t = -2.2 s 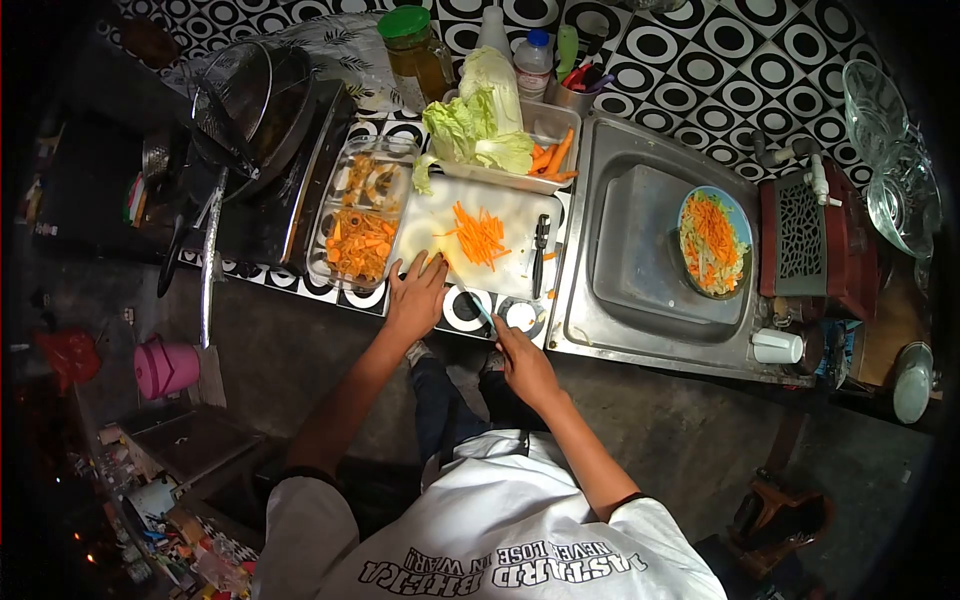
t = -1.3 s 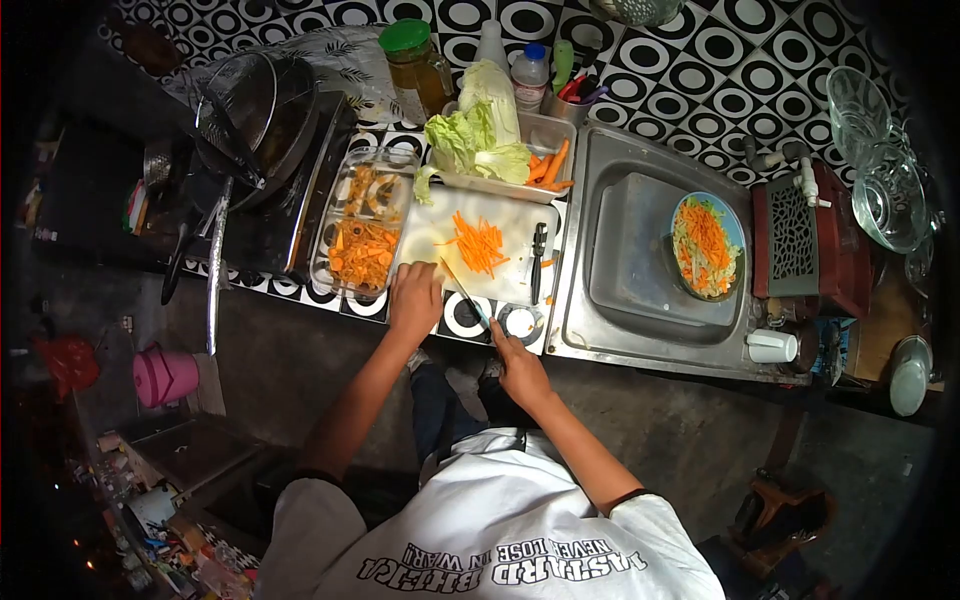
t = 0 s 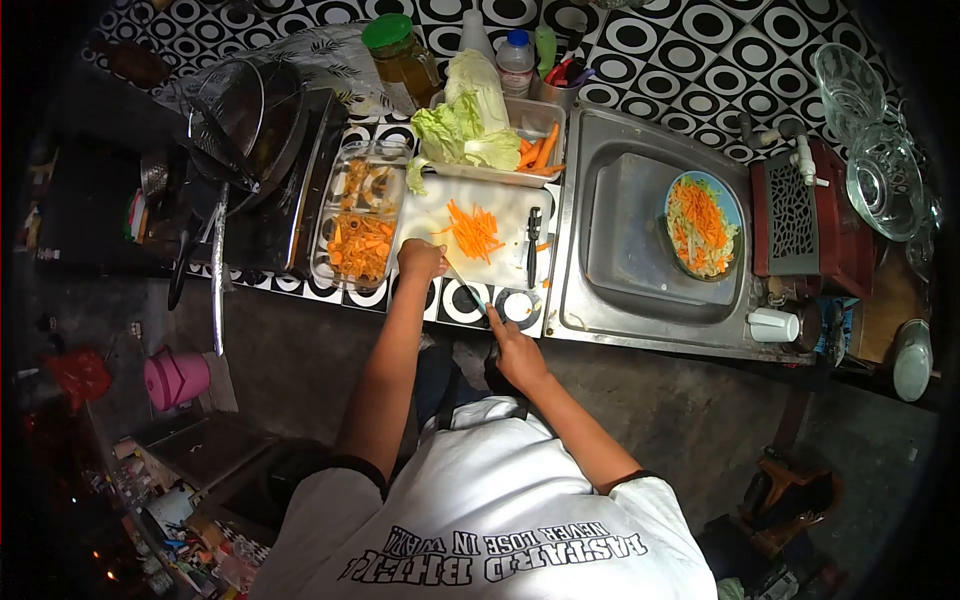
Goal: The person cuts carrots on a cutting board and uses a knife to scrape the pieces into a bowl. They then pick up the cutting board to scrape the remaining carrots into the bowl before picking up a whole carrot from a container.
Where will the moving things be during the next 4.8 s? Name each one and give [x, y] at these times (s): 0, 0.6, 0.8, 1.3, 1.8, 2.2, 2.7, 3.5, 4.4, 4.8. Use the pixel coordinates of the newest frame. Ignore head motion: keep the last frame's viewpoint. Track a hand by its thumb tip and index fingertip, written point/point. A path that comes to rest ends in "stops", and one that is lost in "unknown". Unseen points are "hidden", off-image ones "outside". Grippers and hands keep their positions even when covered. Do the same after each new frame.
kitchen knife with light blue handle: [466, 288] [465, 285] [470, 287] [471, 289] [464, 288] [468, 282] [479, 287] [518, 282] [476, 287] [480, 297]
left hand: [444, 244]/[442, 255] [430, 261]/[434, 248] [432, 256]/[443, 246] [436, 257]/[439, 258] [435, 240]/[446, 240] [422, 259]/[433, 245] [438, 275]/[445, 253] [414, 265]/[415, 237] [429, 273]/[421, 259] [422, 267]/[419, 257]
right hand: [503, 348]/[491, 304] [507, 349]/[493, 302] [507, 349]/[493, 303] [506, 351]/[491, 302] [494, 349]/[487, 305] [491, 337]/[485, 306] [510, 325]/[505, 297] [547, 321]/[541, 294] [512, 327]/[505, 307] [519, 341]/[512, 318]

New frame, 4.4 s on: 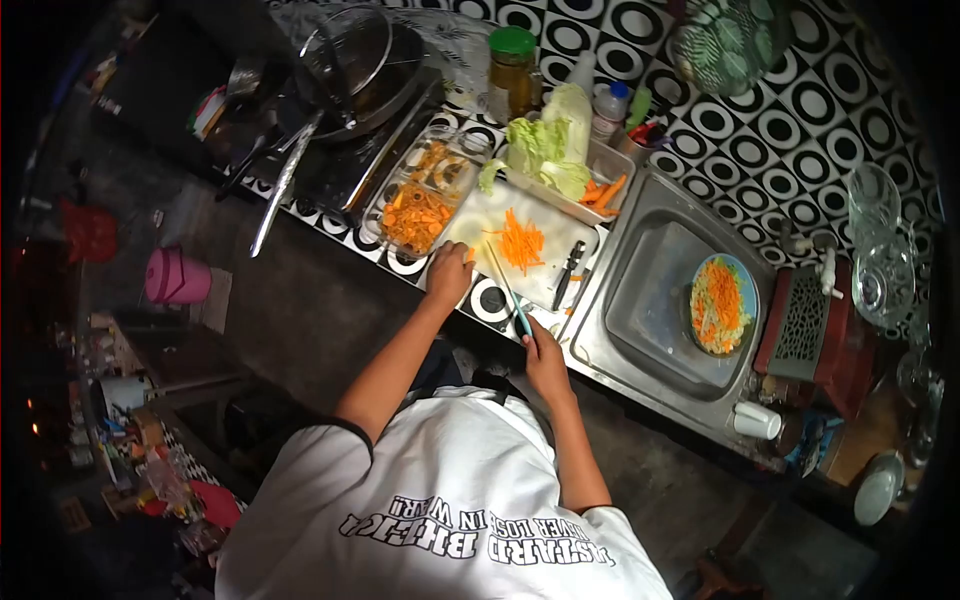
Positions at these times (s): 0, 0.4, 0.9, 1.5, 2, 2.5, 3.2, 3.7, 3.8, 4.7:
kitchen knife with light blue handle: [509, 291] [509, 301] [514, 298] [501, 287] [487, 282] stops
left hand: [469, 264]/[467, 250] [466, 256]/[466, 247] [477, 253]/[476, 245] [475, 253]/[477, 255] [475, 254]/[479, 257] [476, 252]/[478, 252] [478, 254]/[479, 253] [478, 236]/[481, 251] stops
right hand: [527, 338]/[527, 318] [529, 352]/[530, 330] [532, 348]/[534, 326] [508, 339]/[513, 318] [494, 330]/[501, 307] [497, 331]/[504, 304] [496, 325]/[504, 322] stops

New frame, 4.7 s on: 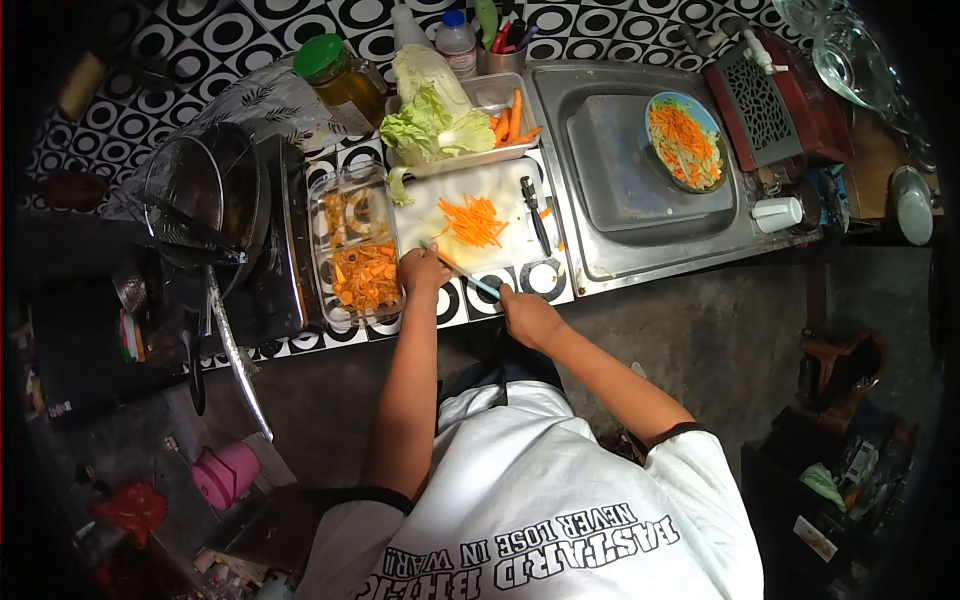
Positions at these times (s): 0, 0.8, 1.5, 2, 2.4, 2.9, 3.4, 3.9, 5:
kitchen knife with light blue handle: [466, 276] [489, 266] [516, 261] [529, 262] [561, 242] [555, 249] [536, 256] [524, 278] [477, 279]
small carrot piece: [441, 256] [451, 257] [461, 257] [464, 269] [476, 258] [475, 262] [474, 258] [458, 264] [452, 266]
left hand: [434, 242]/[438, 256] [441, 261]/[428, 249] [483, 285]/[487, 258] [470, 278]/[455, 264] [489, 256]/[463, 255] [487, 270]/[463, 261] [486, 264]/[466, 251] [466, 271]/[450, 256] [462, 298]/[457, 273]
right hand: [506, 308]/[508, 301] [527, 284]/[536, 278] [558, 276]/[557, 263] [581, 270]/[578, 264] [611, 262]/[607, 259] [601, 268]/[599, 264] [578, 283]/[579, 280] [552, 304]/[551, 296] [515, 314]/[512, 298]

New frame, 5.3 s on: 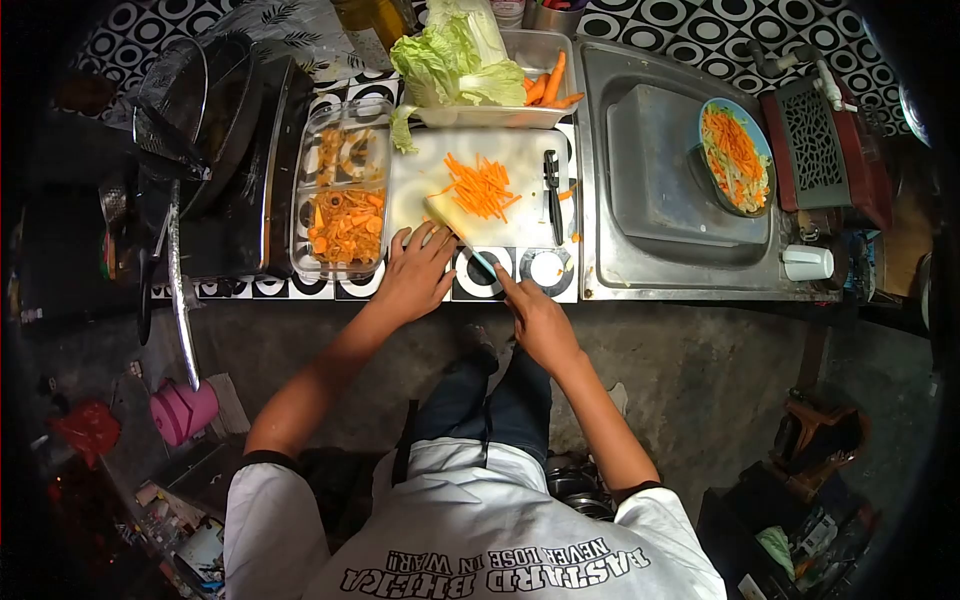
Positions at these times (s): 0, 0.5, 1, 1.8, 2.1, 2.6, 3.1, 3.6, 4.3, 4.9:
kitchen knife with light blue handle: [471, 249] [471, 246] [473, 245] [477, 239] [486, 240] [473, 249] [473, 261] [473, 262] [480, 246] [492, 244]
left hand: [451, 273]/[451, 238] [451, 275]/[455, 238] [447, 277]/[456, 237] [457, 286]/[453, 242] [461, 282]/[452, 238] [448, 277]/[437, 238] [438, 279]/[426, 243] [449, 289]/[431, 244] [447, 277]/[430, 239] [439, 251]/[432, 216]
right hand: [513, 310]/[503, 265] [525, 317]/[505, 263] [524, 319]/[508, 265] [540, 291]/[512, 254] [537, 289]/[517, 252] [522, 298]/[505, 261] [519, 316]/[506, 283] [520, 313]/[506, 279] [530, 291]/[514, 255] [538, 283]/[524, 253]

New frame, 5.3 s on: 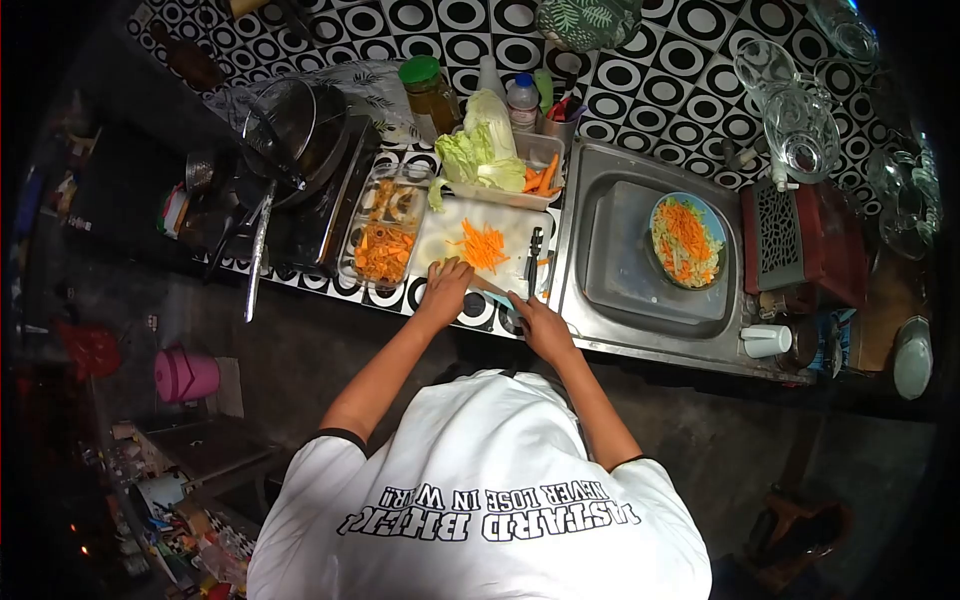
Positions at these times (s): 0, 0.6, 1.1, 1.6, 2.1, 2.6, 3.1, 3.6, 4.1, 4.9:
kitchen knife with light blue handle: [494, 292] [489, 294] [478, 282] [473, 278] [461, 281] stops
left hand: [455, 291]/[471, 271] [443, 282]/[436, 252] [447, 275]/[437, 252] [447, 281]/[442, 266] [447, 287]/[444, 274] [450, 286]/[443, 272] [450, 287]/[445, 273] [434, 261]/[441, 267] [439, 253]/[445, 260] [441, 253]/[444, 264]
right hand: [522, 324]/[511, 292] [521, 328]/[513, 303] [509, 319]/[502, 294] [502, 317]/[495, 292] [487, 322]/[483, 293] [485, 323]/[483, 293] [483, 327]/[478, 300] [484, 328]/[477, 300] [482, 327]/[476, 297] [486, 334]/[475, 297]

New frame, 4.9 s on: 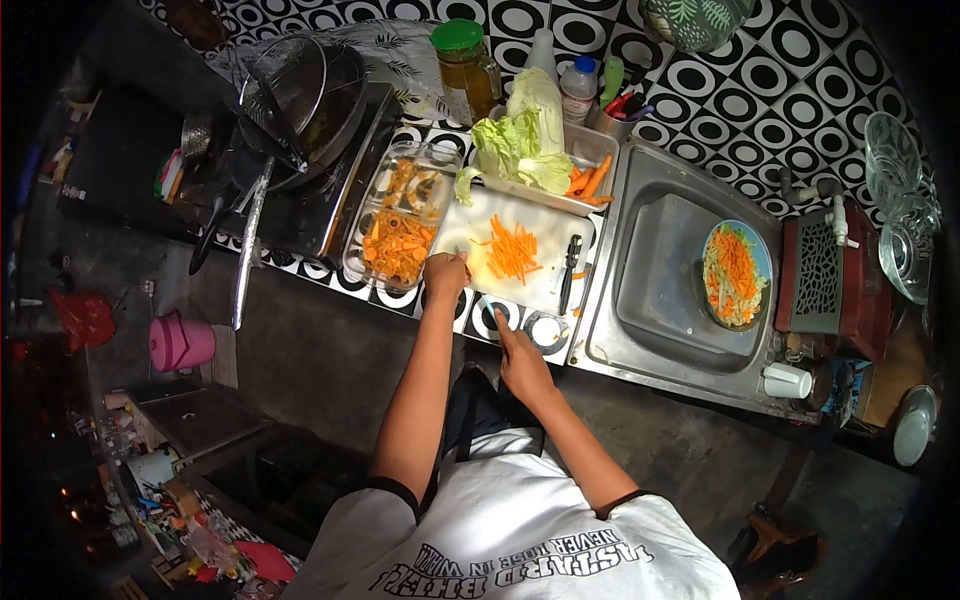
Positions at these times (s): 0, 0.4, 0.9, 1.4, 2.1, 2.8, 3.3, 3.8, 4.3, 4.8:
kitchen knife with light blue handle: [482, 297] [480, 297] [482, 296] [500, 287] [489, 291] [479, 290] [500, 285] [566, 315] [598, 316] [570, 300]
black vegetable peeler: [569, 274] [569, 274] [569, 274] [569, 274] [569, 274] [569, 274] [569, 274] [569, 274] [571, 266] [481, 280]
left hand: [463, 251]/[466, 264] [462, 250]/[465, 262] [462, 252]/[465, 261] [467, 256]/[465, 259] [460, 288]/[477, 266] [463, 293]/[465, 273] [445, 280]/[457, 260] [462, 278]/[467, 271] [575, 289]/[555, 282] [480, 313]/[471, 305]
right hand: [508, 353]/[500, 311] [504, 354]/[498, 312] [505, 349]/[499, 312] [529, 338]/[519, 300] [501, 357]/[499, 314] [501, 342]/[497, 306] [512, 340]/[515, 305] [560, 357]/[571, 363] [603, 355]/[609, 361] [592, 331]/[590, 317]

